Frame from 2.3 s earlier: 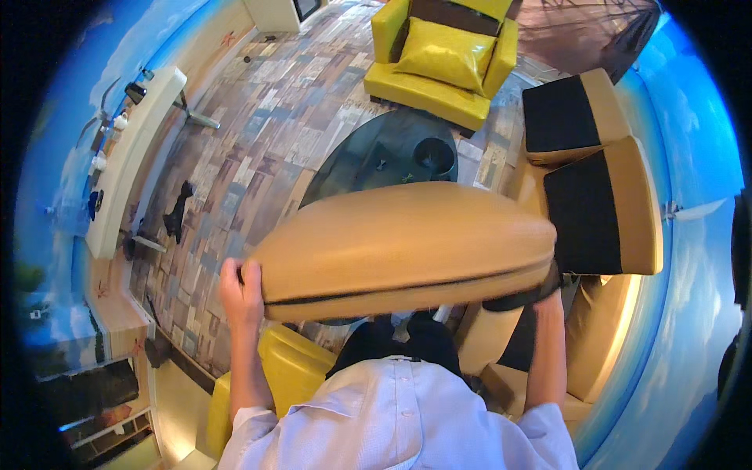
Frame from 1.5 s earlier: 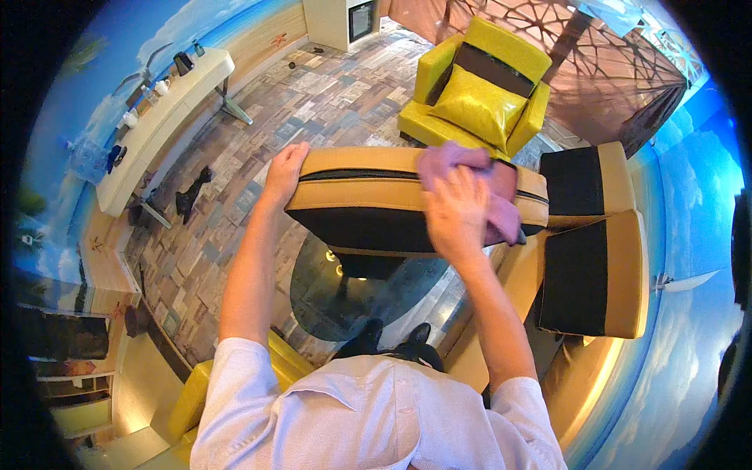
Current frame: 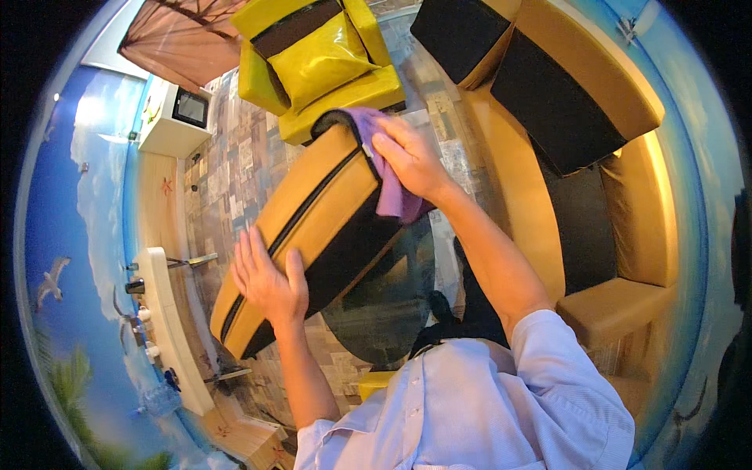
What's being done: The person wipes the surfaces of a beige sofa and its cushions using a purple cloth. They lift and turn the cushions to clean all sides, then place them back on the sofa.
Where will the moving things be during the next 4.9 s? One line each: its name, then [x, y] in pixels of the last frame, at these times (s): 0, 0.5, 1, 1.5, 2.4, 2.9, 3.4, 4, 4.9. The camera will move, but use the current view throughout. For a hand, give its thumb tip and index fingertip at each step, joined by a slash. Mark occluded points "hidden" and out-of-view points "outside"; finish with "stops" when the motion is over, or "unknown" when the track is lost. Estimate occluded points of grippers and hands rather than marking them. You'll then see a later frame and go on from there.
beige sofa seat cushion with black underside: [317, 241] [329, 236] [350, 260] [351, 251] [300, 278] [305, 289] [308, 296] [346, 288] [322, 294]
purple cloth with black trim: [382, 159] [410, 190] [423, 206] [423, 189] [386, 184] [368, 147] [274, 237] [295, 164] [301, 245]
left hand: [292, 249]/[251, 229] [289, 268]/[248, 247] [304, 299]/[252, 277] [314, 302]/[262, 280] [237, 323]/[207, 317] [289, 376]/[256, 356] [341, 367]/[296, 364] [394, 356]/[334, 354] [330, 350]/[316, 342]
right hand: [375, 139]/[371, 128] [397, 185]/[392, 175] [406, 197]/[402, 196] [405, 189]/[394, 192] [387, 193]/[378, 166] [363, 140]/[353, 121] [293, 272]/[279, 269] [312, 172]/[296, 156] [321, 280]/[302, 271]

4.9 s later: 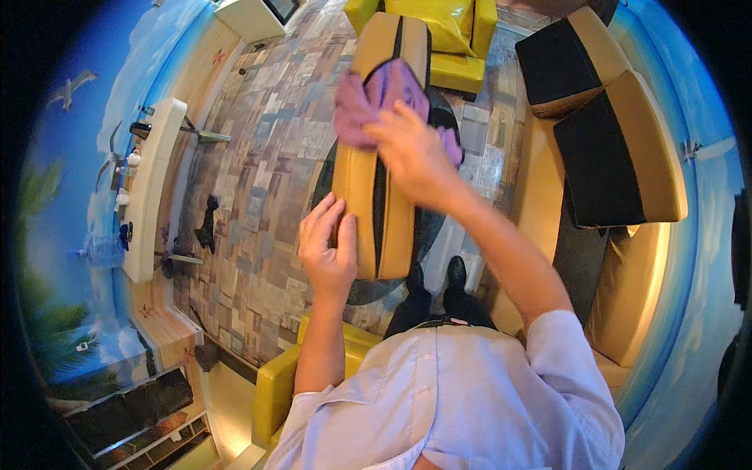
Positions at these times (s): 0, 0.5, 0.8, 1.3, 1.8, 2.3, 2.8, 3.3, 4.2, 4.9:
beige sofa seat cushion with black underside: [378, 159] [350, 122] [335, 128] [352, 146] [354, 143] [343, 143] [360, 133] [366, 123] [369, 127] [396, 126]
purple cloth with black trim: [388, 108] [333, 228] [332, 230] [447, 221] [441, 231] [436, 236] [435, 250] [447, 220] [430, 183] [445, 208]
left hand: [349, 217]/[341, 203] [292, 212]/[287, 197] [279, 207]/[278, 197] [333, 206]/[337, 163] [348, 279]/[359, 198] [313, 267]/[324, 195] [331, 250]/[335, 179] [357, 151]/[344, 75] [307, 113]/[285, 72] [335, 130]/[311, 74]
right hand: [384, 147]/[371, 131] [354, 290]/[341, 278] [378, 254]/[364, 242] [469, 207]/[464, 194] [458, 222]/[453, 210] [442, 220]/[438, 209] [440, 234]/[436, 224] [460, 221]/[459, 198] [398, 194]/[413, 184] [438, 199]/[444, 202]

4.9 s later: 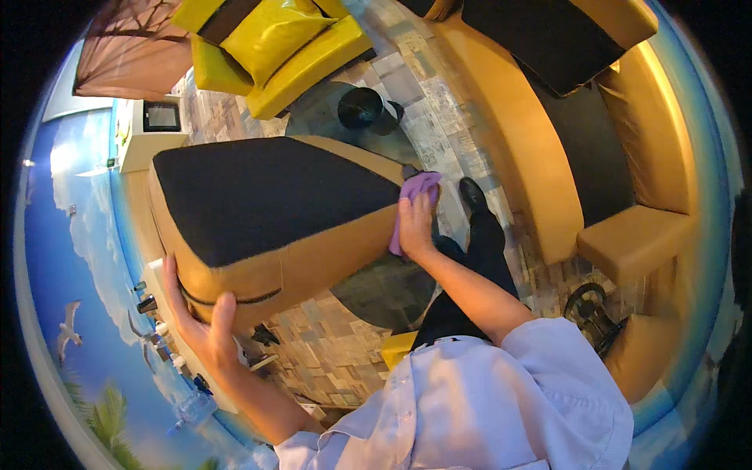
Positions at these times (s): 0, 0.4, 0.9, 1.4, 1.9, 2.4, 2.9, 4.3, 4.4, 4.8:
beige sofa seat cushion with black underside: [276, 217] [274, 212] [276, 230] [258, 226] [247, 220] [261, 274] [355, 287] [415, 218] [429, 221] [453, 275]
purple cloth with black trim: [415, 202] [422, 200] [393, 179] [305, 135] [401, 263] [416, 192] [454, 187] [495, 282] [490, 295] [522, 307]
left hand: [224, 297]/[172, 256] [215, 335]/[169, 298] [226, 326]/[205, 326] [253, 327]/[212, 327] [286, 344]/[219, 316] [323, 364]/[254, 340] [367, 408]/[329, 400] [295, 300]/[268, 283] [324, 294]/[286, 274] [438, 384]/[387, 324]
right hand: [400, 201]/[410, 194] [411, 185]/[421, 188] [371, 171]/[373, 179] [305, 143]/[305, 143] [386, 251]/[387, 250] [409, 167]/[402, 166] [422, 99]/[395, 129] [510, 243]/[491, 241] [509, 242]/[482, 236] [552, 243]/[522, 215]

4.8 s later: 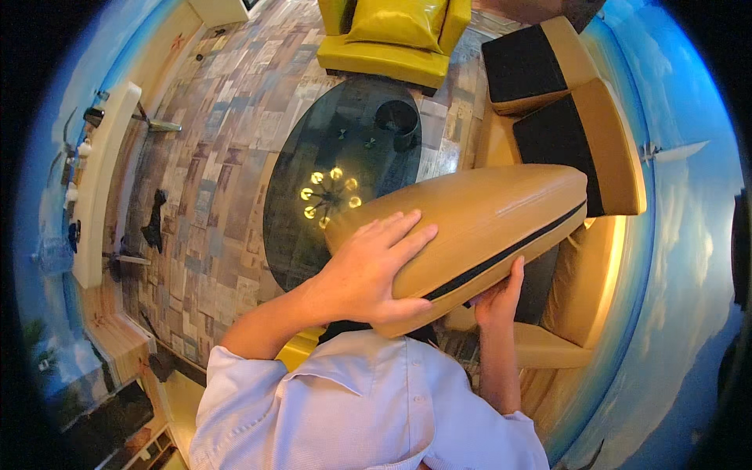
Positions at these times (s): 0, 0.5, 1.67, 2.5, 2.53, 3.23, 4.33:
beige sofa seat cushion with black underside: [464, 235] [387, 188] [307, 138] [286, 129] [288, 129] [359, 137] [499, 225]
purple cloth with black trim: [472, 302] [412, 241] [371, 232] [408, 175] [401, 187] [371, 277] hidden
left hand: [420, 306]/[427, 225] [272, 287]/[266, 218] [183, 249]/[178, 219] [186, 231]/[168, 218] [187, 227]/[168, 214] [221, 205]/[201, 179] [497, 168]/[498, 133]
right hand: [523, 258]/[503, 241] [378, 240]/[399, 212] [365, 229]/[363, 227] [418, 166]/[420, 162] [411, 177]/[413, 174] [369, 273]/[375, 262] [495, 320]/[488, 307]

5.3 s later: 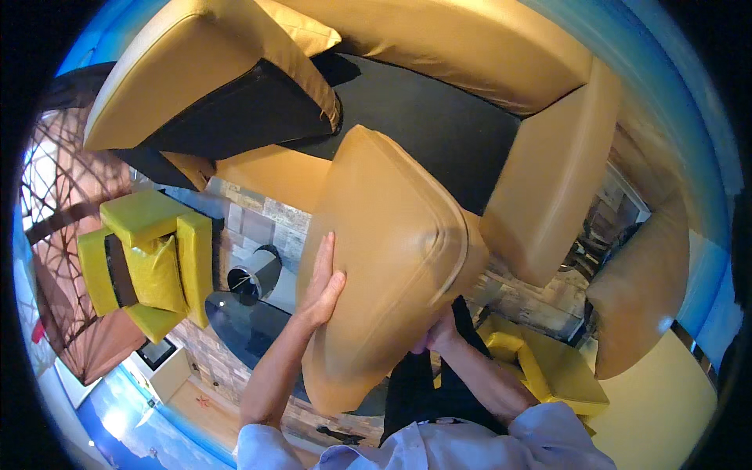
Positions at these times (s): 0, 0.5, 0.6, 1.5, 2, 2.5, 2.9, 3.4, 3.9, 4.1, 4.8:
beige sofa seat cushion with black underside: [388, 258] [423, 183] [430, 177] [419, 177] [404, 188] [391, 199] [391, 205] [403, 235] [375, 251] [376, 258] [312, 332]
purple cloth with black trim: [421, 342] [555, 231] [603, 256] [492, 289] [501, 285] [526, 274] [508, 306] [499, 332] [513, 260] [520, 255] [450, 319]
left hand: [344, 274]/[328, 235] [450, 179]/[417, 139] [459, 188]/[432, 153] [383, 264]/[392, 259] [368, 282]/[384, 266] [376, 268]/[364, 258] [361, 285]/[350, 272] [323, 325]/[345, 312] [313, 320]/[337, 307] [326, 317]/[344, 303] [289, 398]/[287, 385]
right hand: [435, 287]/[412, 285] [572, 214]/[569, 203] [627, 247]/[623, 229] [510, 287]/[510, 266] [496, 293]/[497, 276] [521, 266]/[507, 264] [524, 272]/[501, 268] [518, 296]/[495, 286] [522, 195]/[497, 201] [516, 193]/[499, 200] [432, 270]/[416, 272]

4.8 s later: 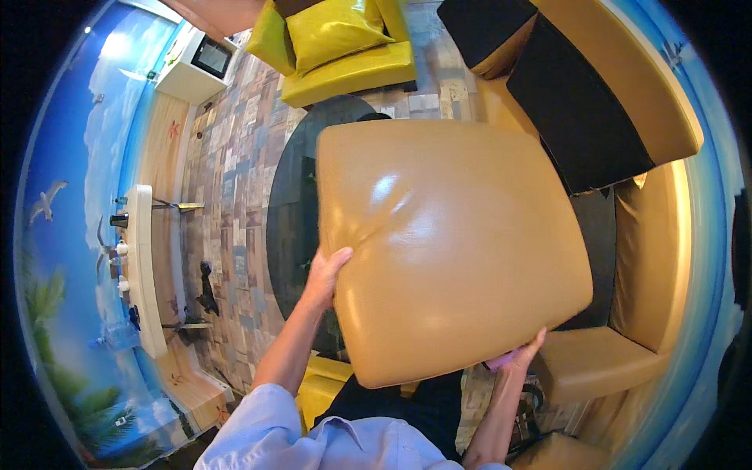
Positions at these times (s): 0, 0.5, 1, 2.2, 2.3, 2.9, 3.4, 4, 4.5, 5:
beige sofa seat cushion with black underside: [447, 247] [322, 252] [312, 257] [323, 201] stops
purple cloth with black trim: [502, 360] [413, 285] [395, 267] [579, 344] [585, 355] [604, 368] [589, 322] [555, 347] [575, 328] [589, 351]
beige sofa seat cushion with black underside: [599, 100] [599, 100] [599, 100] [599, 100] [599, 100] [599, 100] [599, 100] [599, 87] [571, 87] [560, 140]
left hand: [348, 250]/[346, 237] [254, 328]/[266, 320] [293, 342]/[306, 339] [447, 277]/[444, 266] [458, 274]/[455, 262] [495, 247]/[489, 239] [609, 90]/[627, 62] [630, 80]/[666, 75] [600, 85]/[646, 78] [611, 145]/[667, 162]
right hand: [544, 326]/[523, 312] [414, 235]/[410, 237] [391, 251]/[397, 249] [581, 358]/[583, 350] [580, 364]/[577, 359] [615, 391]/[617, 371] [608, 351]/[608, 330] [569, 379]/[569, 360] [589, 352]/[586, 337] [598, 365]/[598, 356]

